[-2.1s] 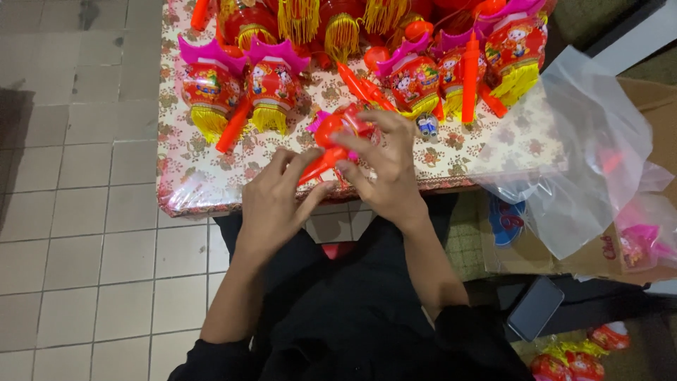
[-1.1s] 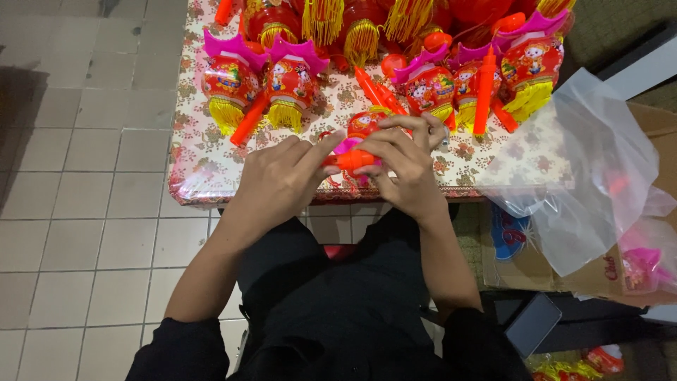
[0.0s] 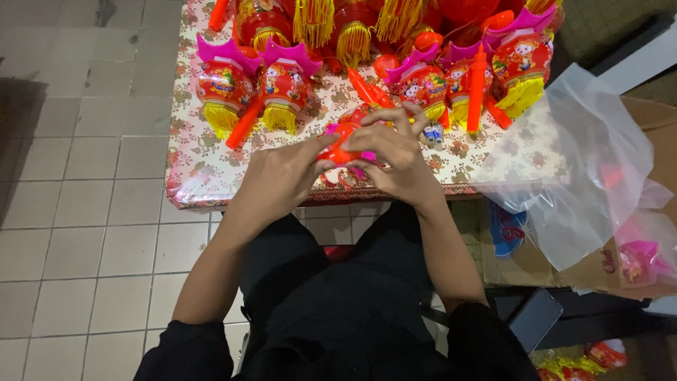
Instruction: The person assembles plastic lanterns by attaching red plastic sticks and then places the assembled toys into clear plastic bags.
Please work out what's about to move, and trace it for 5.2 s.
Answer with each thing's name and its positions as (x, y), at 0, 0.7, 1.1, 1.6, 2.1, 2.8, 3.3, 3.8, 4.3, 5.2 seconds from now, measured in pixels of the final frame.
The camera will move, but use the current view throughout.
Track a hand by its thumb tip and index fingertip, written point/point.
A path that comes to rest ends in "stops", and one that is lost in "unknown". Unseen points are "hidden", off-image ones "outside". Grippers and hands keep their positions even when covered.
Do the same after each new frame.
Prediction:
red plastic lantern with pink top and yellow tassel: (355, 126) (354, 127) (340, 97) (353, 102) stops
red plastic handle tube: (325, 157) (278, 136) (288, 137) (337, 149) (321, 141) (339, 147) (342, 154) (335, 144) (344, 154) (336, 152)
red pointed handle cap with cord: (347, 155) (348, 104) (319, 74) stops
blue and white battery: (429, 132) (429, 132) (429, 132) hidden hidden (426, 125) (351, 152) hidden hidden hidden
blue and white battery: (437, 132) (437, 132) (437, 132) (437, 132) (437, 132) (437, 132) (437, 132) (431, 137) (427, 141) (338, 146)
left hand: (330, 165)/(335, 144) (276, 137)/(302, 135) (290, 137)/(303, 128) (343, 157)/(350, 131) (327, 149)/(331, 121) (346, 155)/(351, 129) (349, 164)/(353, 139) (342, 155)/(348, 129) (349, 163)/(356, 138) (342, 161)/(350, 139)
right hand: (341, 163)/(344, 148) (341, 108)/(354, 98) (314, 113)/(316, 83) (427, 124)/(421, 123) (406, 134)/(412, 129) (436, 133)/(436, 114) (346, 158)/(351, 155) (416, 139)/(429, 124) (442, 146)/(466, 147) (356, 174)/(351, 145)

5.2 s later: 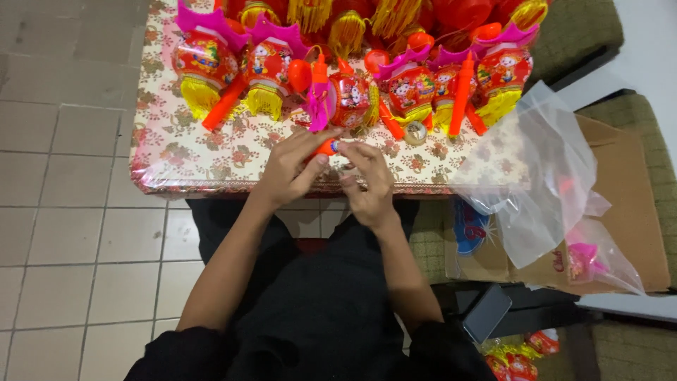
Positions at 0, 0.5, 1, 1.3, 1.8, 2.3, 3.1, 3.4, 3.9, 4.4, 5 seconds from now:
red plastic lantern with pink top and yellow tassel: (347, 98) (347, 103) (387, 117) (390, 112) (373, 121) (397, 128) stops
red plastic handle tube: (323, 149) (258, 139) (275, 124) (300, 133) (285, 125) (291, 127) (286, 152) (294, 155) (301, 149) (300, 145) (305, 138)
red pointed handle cap with cord: (319, 70) (319, 70) (319, 70) (319, 70) (319, 70) (310, 149) (311, 148) (316, 150) (330, 143) (332, 144) (338, 138)
blue and white battery: (334, 146) (248, 118) (275, 106) (308, 123) (292, 114) (296, 111) hidden hidden hidden hidden hidden
left hand: (328, 159)/(338, 137) (244, 130)/(270, 121) (295, 126)/(293, 103) (323, 137)/(321, 116) (312, 129)/(307, 117) (307, 142)/(303, 93) (303, 151)/(302, 138) (300, 146)/(307, 153) (321, 164)/(311, 136) (315, 155)/(309, 137) (313, 148)/(299, 138)
right hand: (345, 174)/(342, 144) (338, 124)/(343, 82) (378, 138)/(397, 83) (400, 117)/(411, 77) (357, 135)/(375, 89) (309, 153)/(306, 134) (314, 150)/(310, 143) (313, 156)/(314, 151) (323, 145)/(327, 135) (323, 147)/(327, 136) (332, 136)/(338, 128)

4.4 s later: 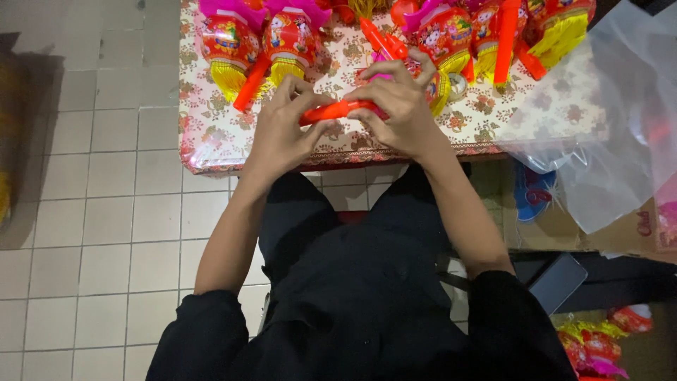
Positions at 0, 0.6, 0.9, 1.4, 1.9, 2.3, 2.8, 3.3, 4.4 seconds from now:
red plastic lantern with pink top and yellow tassel: (419, 85) (419, 85) (419, 85) (419, 85) (419, 85) (419, 85) (419, 85) (419, 85) (393, 57)
red plastic handle tube: (320, 113) (324, 105) (327, 102) (330, 98) (324, 108) (329, 94) (332, 95) (332, 92) (301, 88)
red pointed handle cap with cord: (351, 107) (350, 101) (342, 96) (348, 95) (357, 100) (354, 86) (341, 85) (347, 91) (296, 40)
left hand: (337, 122)/(329, 104) (333, 115)/(320, 106) (321, 106)/(324, 76) (330, 105)/(333, 91) (332, 120)/(322, 104) (338, 102)/(336, 86) (333, 96)/(329, 87) (337, 100)/(328, 74) (299, 75)/(301, 67)
right hand: (344, 113)/(349, 100) (353, 99)/(360, 89) (350, 96)/(353, 85) (356, 92)/(358, 81) (350, 98)/(356, 86) (349, 90)/(353, 74) (347, 106)/(353, 82) (346, 102)/(357, 81) (392, 66)/(410, 32)

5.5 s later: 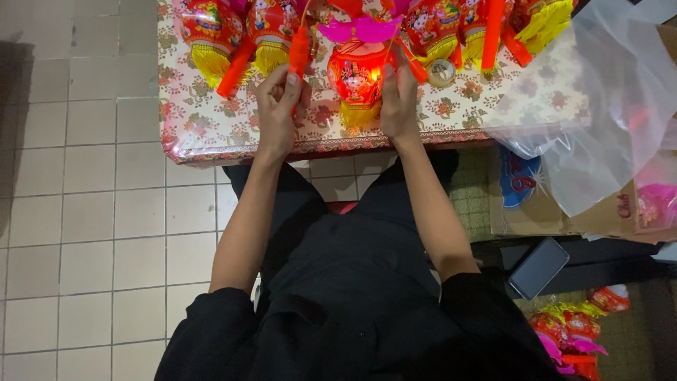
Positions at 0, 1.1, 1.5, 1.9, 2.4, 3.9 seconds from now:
red plastic lantern with pink top and yellow tassel: (358, 72) (364, 68) (373, 49) stops
red plastic handle tube: (295, 83) (293, 93) (300, 76) (324, 91) (325, 94) (334, 106)
red pointed handle cap with cord: (300, 44) (296, 48) (316, 49) (341, 67) (344, 74) (354, 78)
left hand: (296, 74)/(309, 85) (292, 72)/(308, 67) (313, 70)/(306, 50) (342, 93)/(325, 73) (341, 98)/(330, 90) (330, 101)/(343, 81)
right hand: (385, 68)/(386, 36) (382, 65)/(374, 55) (348, 63)/(390, 23) (342, 89)/(350, 80) (332, 79)/(348, 87) (356, 82)/(337, 77)

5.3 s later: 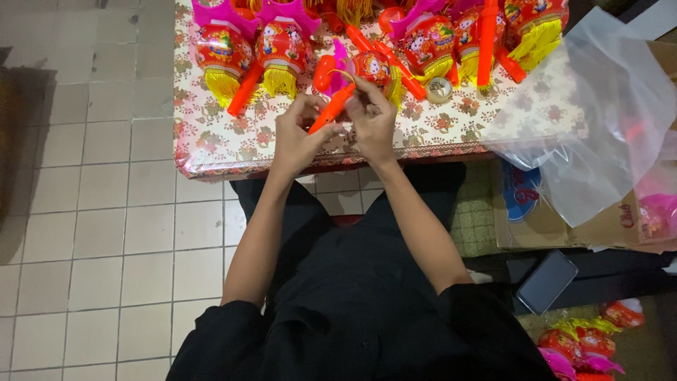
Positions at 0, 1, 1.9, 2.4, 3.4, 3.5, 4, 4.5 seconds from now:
red plastic handle tube: (323, 120) (322, 126) (290, 127) (346, 100) (383, 89) (384, 88) (390, 82) (364, 86)
red pointed handle cap with cord: (342, 96) (346, 94) (313, 125) hidden hidden hidden hidden hidden
blue and white battery: hidden hidden hidden hidden hidden hidden (407, 88) (445, 94)
blue and white battery: hidden (332, 102) (302, 122) (366, 95) (431, 85) stops
left hand: (343, 122)/(327, 104) (319, 111)/(332, 104) (290, 130)/(298, 119) (355, 97)/(349, 96) (382, 91)/(390, 78) (381, 89)/(383, 87) (389, 85)/(382, 74) (377, 92)/(368, 76)
right hand: (348, 99)/(346, 76) (341, 101)/(363, 80) (313, 114)/(309, 108) (368, 98)/(365, 90) (406, 98)/(395, 81) (400, 99)/(391, 86) (412, 91)/(407, 86) (444, 97)/(443, 85)

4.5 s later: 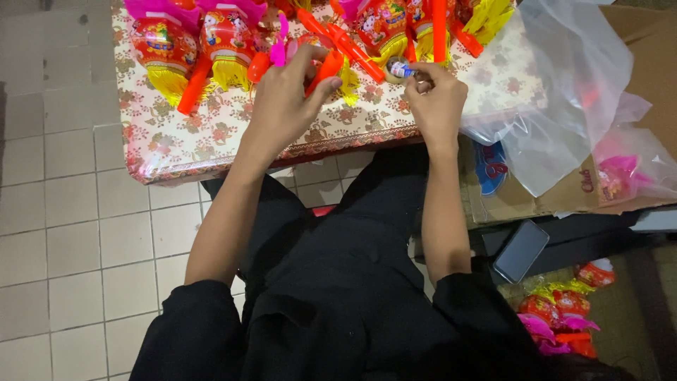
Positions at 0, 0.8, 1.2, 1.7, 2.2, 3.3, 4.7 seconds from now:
red plastic handle tube: (325, 73) (238, 100) (231, 119) (239, 113) (241, 112) (247, 113) (259, 122)
red pointed handle cap with cord: hidden (268, 113) (261, 110) (247, 89) (256, 79) (260, 80) (276, 90)
blue and white battery: (413, 75) (392, 70) stops
left hand: (340, 78)/(328, 62) (248, 98)/(251, 86) (244, 121)/(245, 109) (230, 115)/(249, 113) (248, 119)/(246, 95) (242, 116)/(249, 98) (262, 128)/(267, 114)
right hand: (411, 78)/(409, 66) (277, 119)/(275, 110) (261, 122)/(254, 107) (245, 102)/(242, 88) (257, 87)/(252, 71) (262, 91)/(254, 74) (272, 102)/(271, 78)

